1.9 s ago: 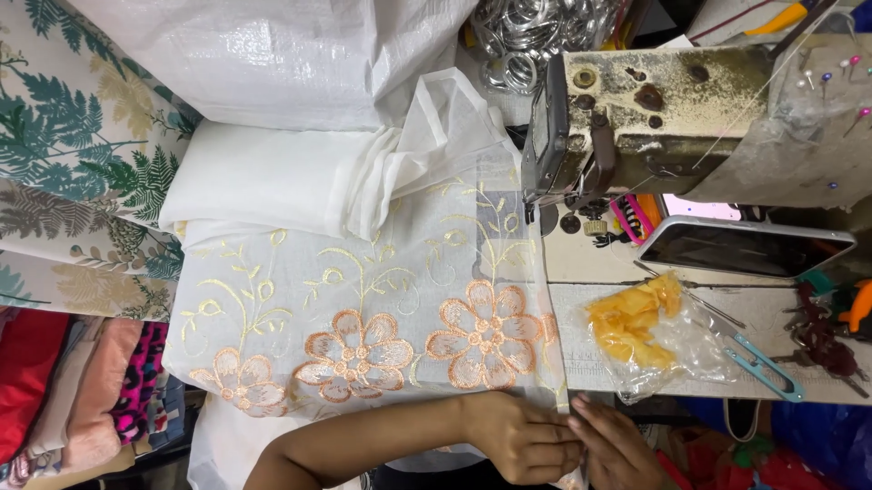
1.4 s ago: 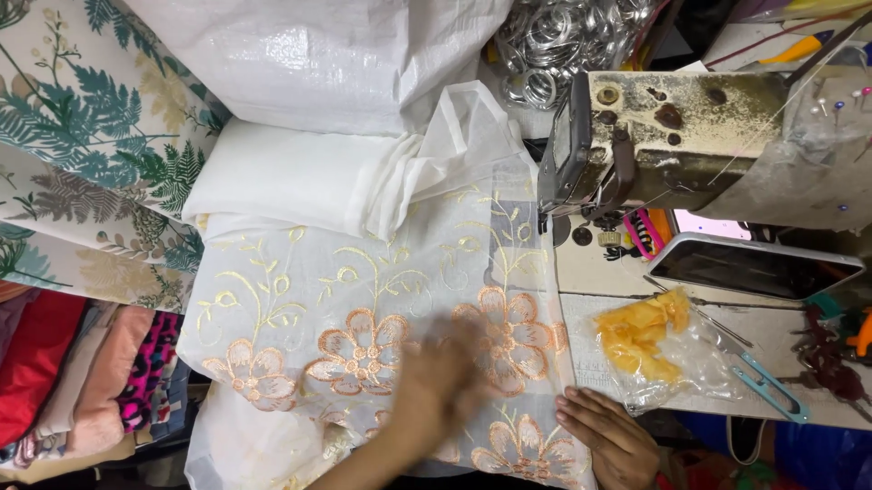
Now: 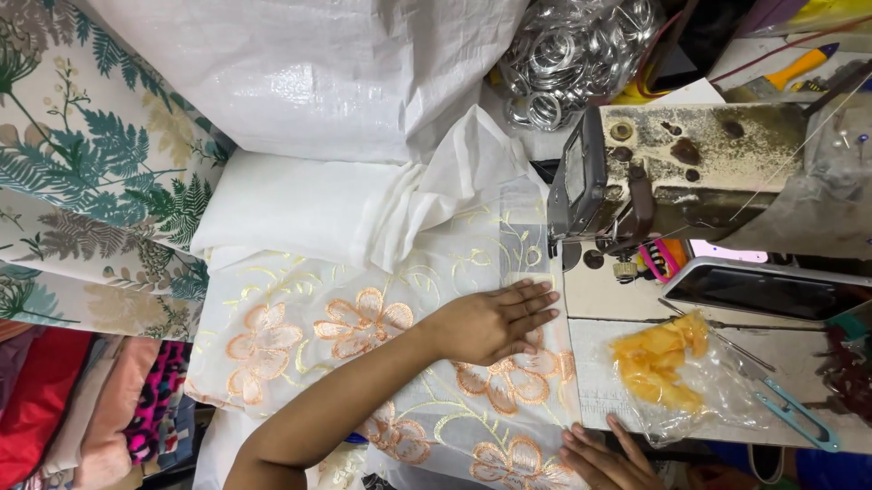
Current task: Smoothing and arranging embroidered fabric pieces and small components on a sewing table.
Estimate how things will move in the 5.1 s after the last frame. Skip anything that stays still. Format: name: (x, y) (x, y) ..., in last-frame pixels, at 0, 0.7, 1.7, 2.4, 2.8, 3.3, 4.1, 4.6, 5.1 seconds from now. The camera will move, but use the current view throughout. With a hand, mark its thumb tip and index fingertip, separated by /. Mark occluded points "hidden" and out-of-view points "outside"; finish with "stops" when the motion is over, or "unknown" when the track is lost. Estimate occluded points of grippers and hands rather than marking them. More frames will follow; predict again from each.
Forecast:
sheer white fabric with orange embroidered flowers: (381, 302) (383, 299) (387, 291) (384, 283) (379, 275) (374, 274) (365, 275) (370, 282) (402, 281)
left hand: (534, 351)/(557, 311) (538, 350)/(559, 312) (539, 335)/(562, 308) (537, 312)/(559, 281) (530, 276)/(532, 258) (527, 242)/(550, 214) (524, 211)/(543, 186) (527, 207)/(542, 181) (536, 219)/(540, 222)
right hand: outside/(560, 450) outside/(564, 449) (583, 466)/(557, 413) (587, 404)/(556, 381) (576, 374)/(551, 355) (574, 356)/(544, 333) (573, 334)/(538, 305) (554, 324)/(541, 301) (632, 452)/(601, 423)

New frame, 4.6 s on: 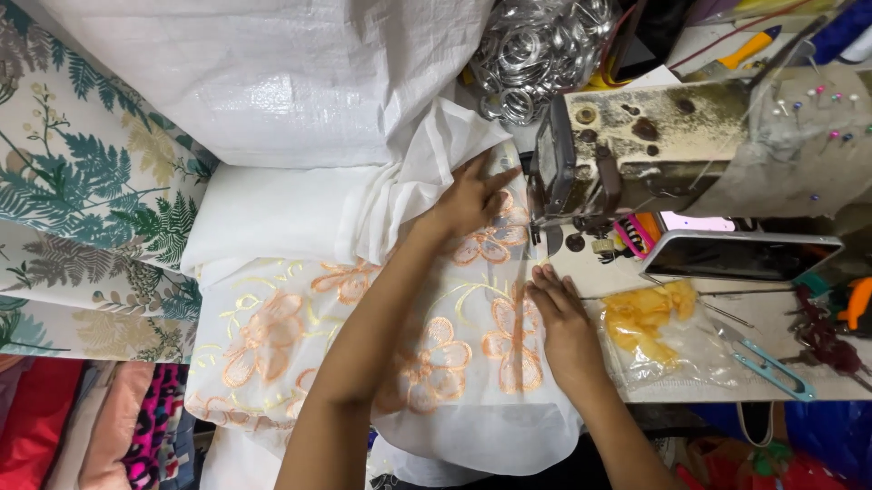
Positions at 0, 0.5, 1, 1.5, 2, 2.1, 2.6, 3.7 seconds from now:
sheer white fabric with orange embroidered flowers: (361, 283) (392, 278) (399, 279) (395, 278) (384, 281) stops
light blue thread snips: (766, 367) (766, 367) (750, 356) (786, 350) (613, 265) (585, 248) (578, 244) (767, 345)
left hand: (507, 199)/(519, 173) (516, 209)/(520, 211) (525, 202)/(525, 209) (525, 201)/(523, 211) (516, 208)/(530, 204) (526, 208)/(531, 201) (528, 208)/(533, 203) (508, 207)/(507, 167)
right hand: (542, 307)/(528, 286) (622, 415)/(592, 391) (761, 370)/(776, 354) (805, 364)/(794, 336) (608, 274)/(629, 245) (600, 267)/(615, 254) (587, 251)/(596, 259) (752, 350)/(781, 321)

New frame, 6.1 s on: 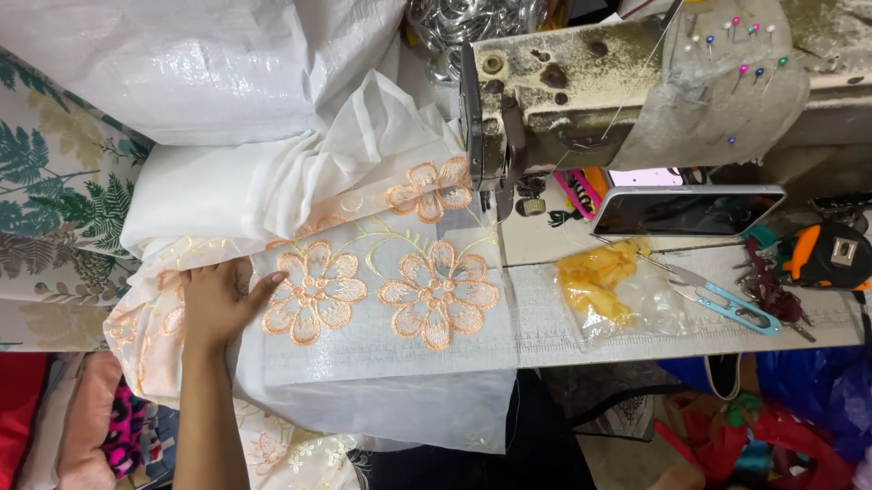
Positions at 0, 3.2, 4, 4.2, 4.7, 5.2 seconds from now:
left hand: (281, 278)/(247, 285) (535, 489)/(546, 476) (465, 178)/(472, 168) (465, 182)/(472, 179) (467, 184)/(472, 182) (476, 150)/(476, 159)

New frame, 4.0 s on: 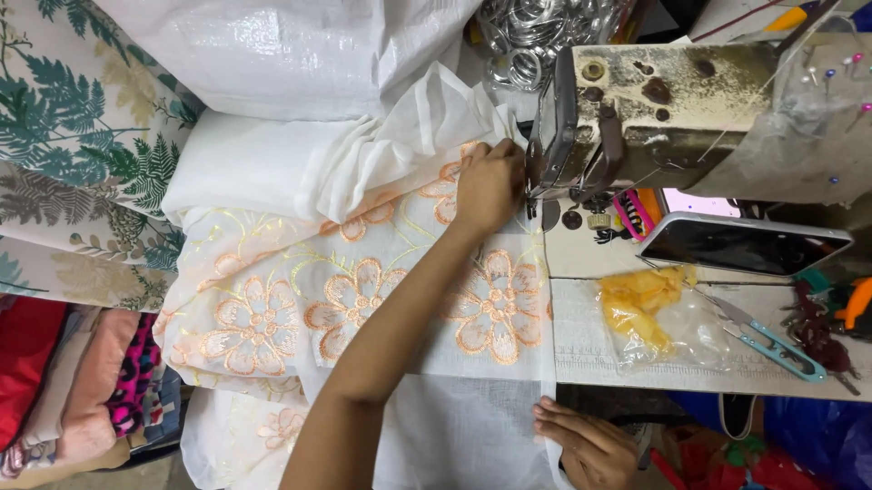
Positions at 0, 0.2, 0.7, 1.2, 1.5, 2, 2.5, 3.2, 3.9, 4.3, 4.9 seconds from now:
sheer white fabric with orange embroidered flowers: (365, 272) (367, 273) (366, 271) (368, 260) (365, 257) (369, 243) (367, 228) (372, 214) (379, 208) (387, 234) (372, 217)
left hand: (512, 180)/(520, 171) (510, 185)/(519, 182) (513, 187)/(518, 186) (527, 154)/(526, 163) (538, 136)/(533, 144) (543, 118)/(542, 119) (548, 102)/(545, 94) (527, 60)/(527, 49) (508, 81)/(508, 69) (409, 338)/(396, 279) (343, 192)/(335, 160)
right hand: (548, 431)/(535, 422) (549, 446)/(533, 423) (541, 421)/(524, 414) (543, 403)/(519, 392) (542, 388)/(520, 374) (536, 363)/(517, 348) (542, 336)/(522, 321) (546, 301)/(521, 281) (545, 290)/(524, 272) (559, 376)/(552, 355) (673, 336)/(676, 326)

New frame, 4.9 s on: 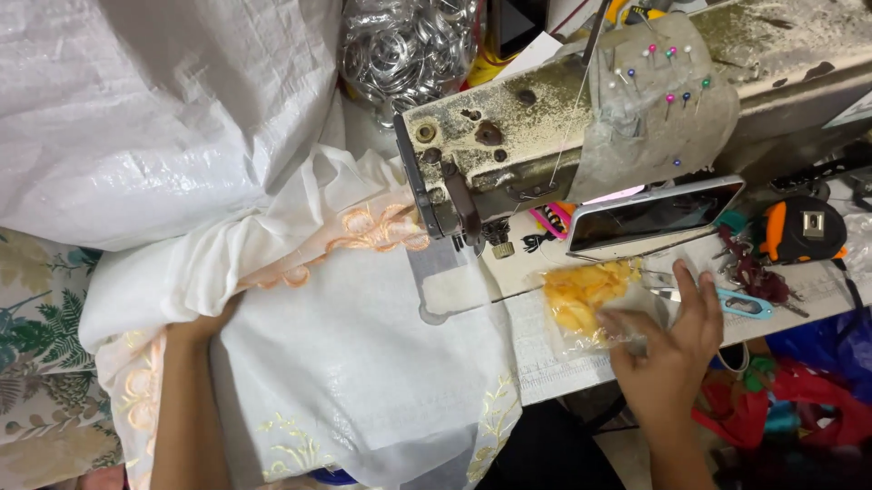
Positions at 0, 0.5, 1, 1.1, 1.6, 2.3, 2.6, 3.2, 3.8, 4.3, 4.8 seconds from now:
sheer white fabric with orange embroidered flowers: (307, 299) (305, 299) (305, 300) (304, 302) (299, 307) (310, 321) stops
small yellow chip: hidden hidden (610, 323) (615, 329) (628, 355) hidden hidden hidden hidden hidden hidden
left hand: (267, 288)/(252, 258) (285, 271)/(280, 253) (298, 274)/(299, 265) (302, 276)/(304, 269) (339, 276)/(344, 263) (441, 217)/(435, 218) (437, 227)/(439, 229) (442, 224)/(440, 225) (438, 225)/(430, 230) stops
right hand: (614, 324)/(612, 315) (617, 319)/(599, 309) (628, 334)/(626, 336) (632, 340)/(636, 338) (661, 366)/(653, 364) (611, 366)/(629, 347) (616, 359)/(627, 353) (621, 339)/(617, 319) (624, 345)/(614, 326) (635, 320)/(636, 350) (635, 334)/(632, 306)

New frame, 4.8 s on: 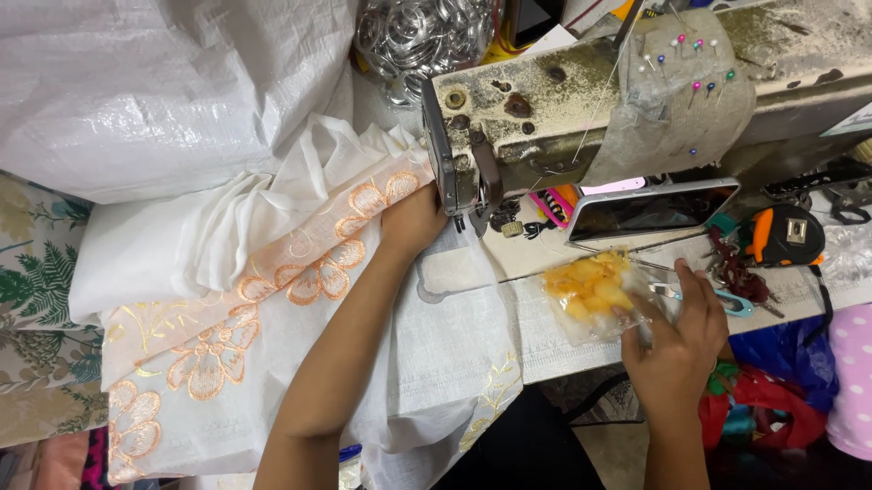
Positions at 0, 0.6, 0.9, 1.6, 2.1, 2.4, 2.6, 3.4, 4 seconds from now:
small yellow chip: (621, 302) (649, 344) hidden hidden hidden hidden hidden hidden hidden
right hand: (632, 319)/(633, 292) (664, 353)/(679, 347) (775, 404)/(793, 409) unknown

